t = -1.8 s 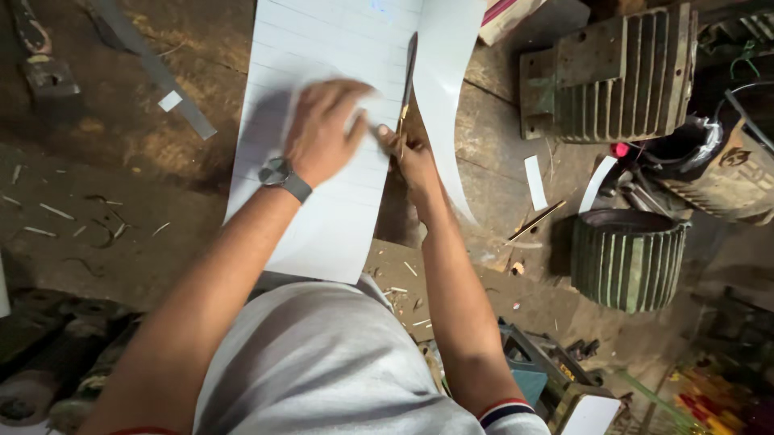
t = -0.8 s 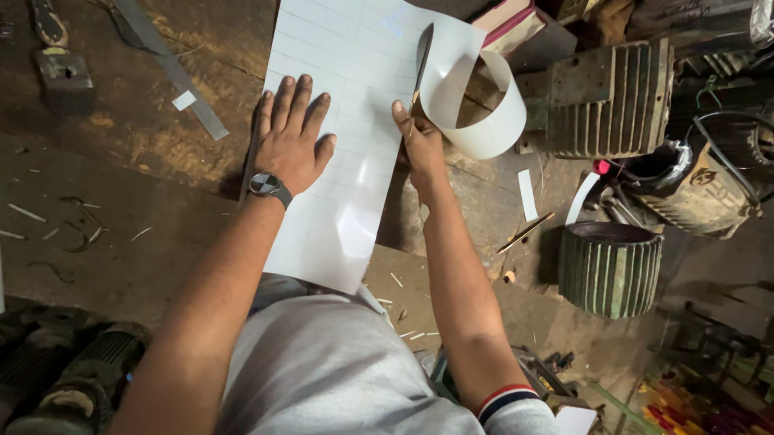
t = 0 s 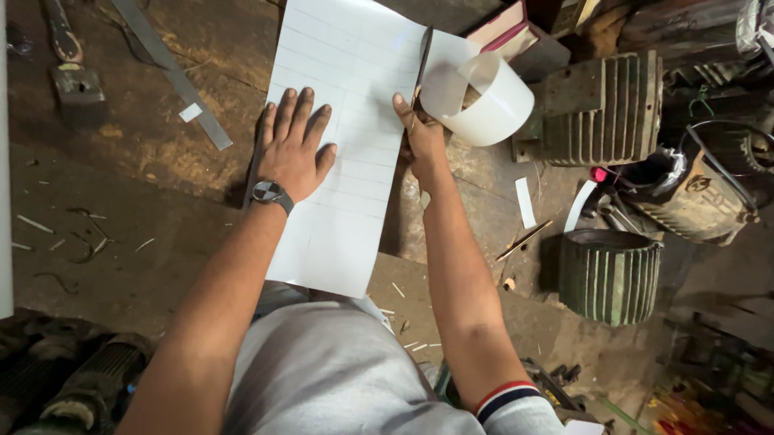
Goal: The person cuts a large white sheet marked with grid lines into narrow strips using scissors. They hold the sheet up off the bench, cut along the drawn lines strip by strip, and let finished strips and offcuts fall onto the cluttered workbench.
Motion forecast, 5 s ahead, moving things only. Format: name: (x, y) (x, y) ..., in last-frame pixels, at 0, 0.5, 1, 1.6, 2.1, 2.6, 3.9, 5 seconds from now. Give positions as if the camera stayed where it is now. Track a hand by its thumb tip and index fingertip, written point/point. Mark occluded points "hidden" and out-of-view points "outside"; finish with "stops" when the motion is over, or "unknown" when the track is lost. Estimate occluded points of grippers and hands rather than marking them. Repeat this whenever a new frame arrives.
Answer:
large scissors with brass handles: (418, 89) (430, 97) (433, 230) (477, 306) (486, 276) (467, 256) (384, 220) (476, 336)
large white lined sheet: (341, 145) (341, 143) (336, 130) (334, 122) stops
long curling white strip: (493, 111) (493, 111) (493, 111) (504, 185) (508, 184) (498, 186) outside hidden
left hand: (339, 142)/(333, 96) (347, 141)/(341, 95) (385, 129)/(376, 90) (482, 186)/(505, 146) (446, 217)/(452, 199) (470, 112)/(464, 98) outside unknown
right hand: (389, 86)/(398, 93) (397, 73)/(405, 90) (418, 258)/(424, 262) (454, 325)/(461, 345) (464, 295)/(473, 309) (447, 277)/(456, 292) (391, 243)/(410, 247) (454, 347)/(455, 366)

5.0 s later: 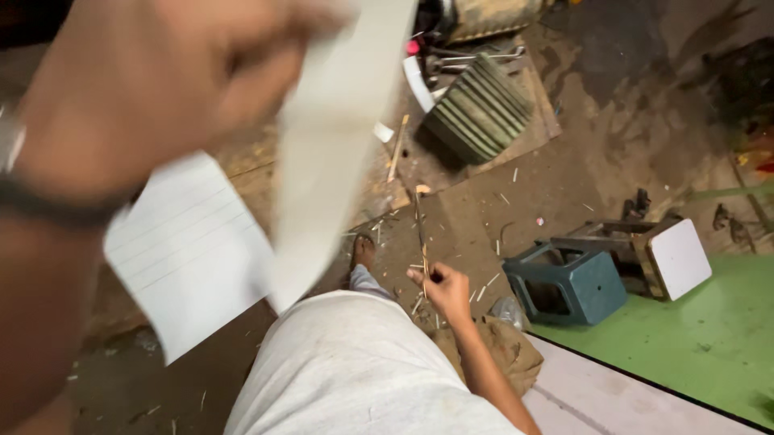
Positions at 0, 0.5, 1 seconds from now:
large scissors with brass handles: (423, 248) (502, 242) (502, 212)
right hand: (410, 272)/(430, 284) (484, 259)/(495, 277) (486, 233)/(499, 248)

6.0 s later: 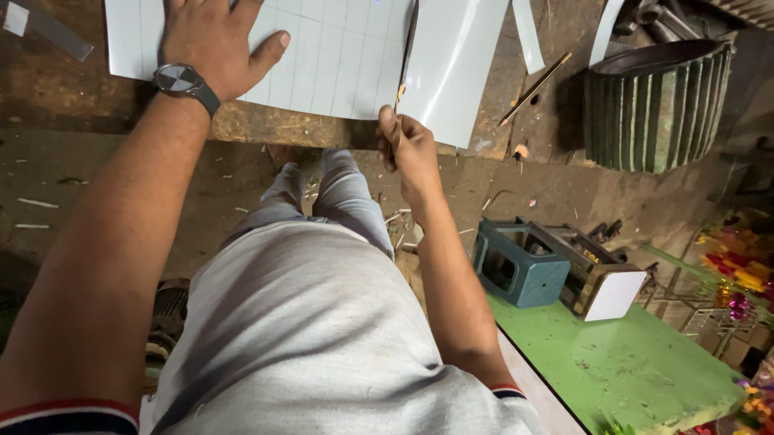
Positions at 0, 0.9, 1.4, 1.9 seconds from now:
large scissors with brass handles: (402, 87) (405, 63) (409, 46) (421, 37)
right hand: (381, 100)/(378, 131) (376, 67)/(381, 104) (376, 37)/(384, 80) (382, 15)/(395, 69)

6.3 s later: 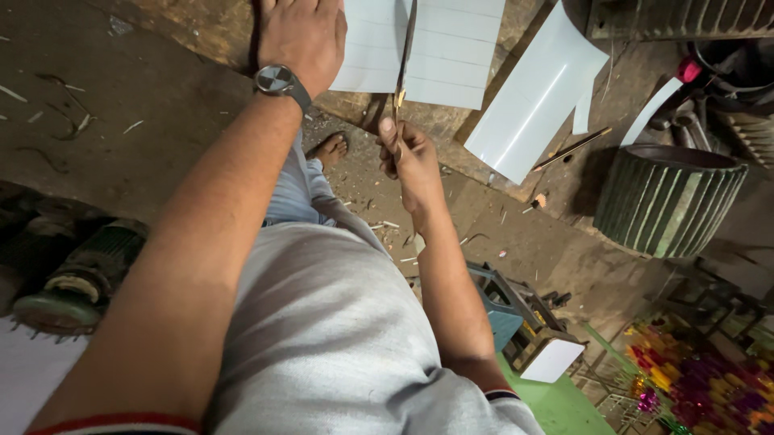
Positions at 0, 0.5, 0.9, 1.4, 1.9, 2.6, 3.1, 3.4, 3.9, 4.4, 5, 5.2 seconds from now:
large scissors with brass handles: (400, 92) (402, 71) (408, 41) (411, 12) outside outside outside outside (431, 6) (431, 87) (609, 91) (587, 96)
large white lined sheet: hidden hidden hidden (365, 14) (364, 7) (368, 1) outside outside outside (383, 31) (431, 24) outside
right hand: (382, 112)/(380, 139) (380, 79)/(381, 111) (382, 44)/(380, 79) (380, 12)/(380, 39) outside/(380, 15) outside outside outside outside (399, 53)/(416, 92) (525, 102)/(511, 123) (496, 108)/(479, 124)

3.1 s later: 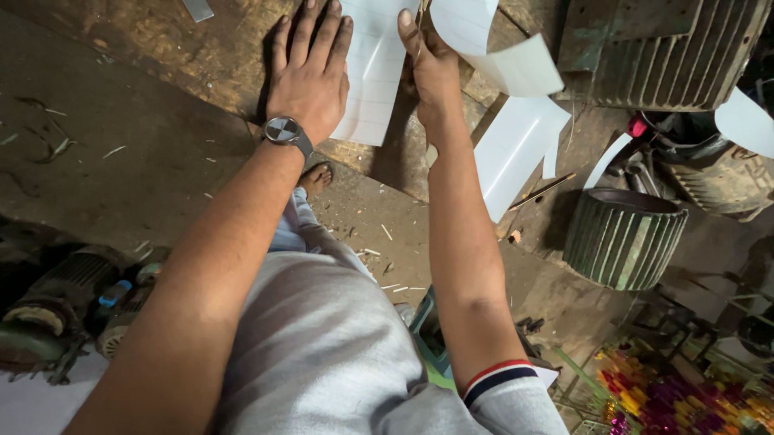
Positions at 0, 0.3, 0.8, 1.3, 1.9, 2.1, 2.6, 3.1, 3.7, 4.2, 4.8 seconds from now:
large scissors with brass handles: (422, 12) (423, 11) (422, 84) (421, 148) (568, 164) (550, 170) (453, 201) (439, 170) (447, 174) (447, 174) (464, 179)
large white lined sheet: (366, 66) (365, 65) (369, 63) (380, 101) (424, 106) (410, 84) outside outside outside outside outside
left hand: (353, 58)/outside (353, 55)/outside (356, 53)/outside (354, 87)/(334, 39) (416, 264)/(387, 239) (435, 203)/(444, 160) (489, 69)/(479, 52) (518, 55)/(510, 28) (492, 45)/(487, 34) (470, 88)/(464, 72) (472, 121)/(463, 105)
right hand: outside outside outside (395, 121)/(408, 151) (501, 169)/(489, 183) (478, 176)/(463, 186) (415, 276)/(394, 225) (373, 242)/(379, 225) (384, 235)/(390, 240) (382, 235)/(388, 240) (398, 235)/(401, 243)

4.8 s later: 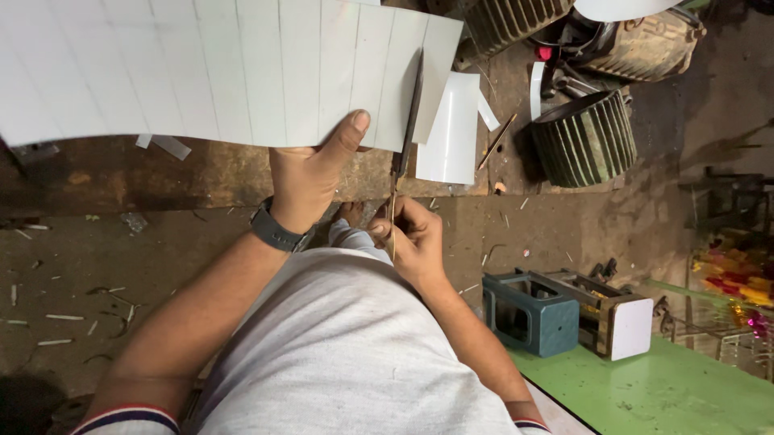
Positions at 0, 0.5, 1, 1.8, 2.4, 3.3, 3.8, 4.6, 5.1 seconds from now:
large scissors with brass handles: (400, 160) (412, 161) (415, 152) (384, 167) (390, 167) (405, 157) (421, 149) (387, 167) (387, 169)
large white lined sheet: (230, 73) (245, 82) (237, 76) (214, 71) (239, 60) (229, 77) (241, 81) (218, 67) (217, 68)
left hand: (361, 118)/(355, 112) (372, 132)/(364, 125) (366, 119)/(358, 110) (375, 75)/(370, 67) (343, 82)/(338, 67) (366, 111)/(358, 103) (377, 128)/(372, 118) (374, 70)/(369, 65) (374, 69)/(372, 69)
right hand: (375, 222)/(386, 229) (381, 213)/(388, 222) (388, 197)/(393, 209) (368, 231)/(369, 226) (371, 228)/(380, 231) (376, 213)/(388, 222) (392, 199)/(390, 202) (369, 230)/(370, 223) (366, 226)/(375, 230)

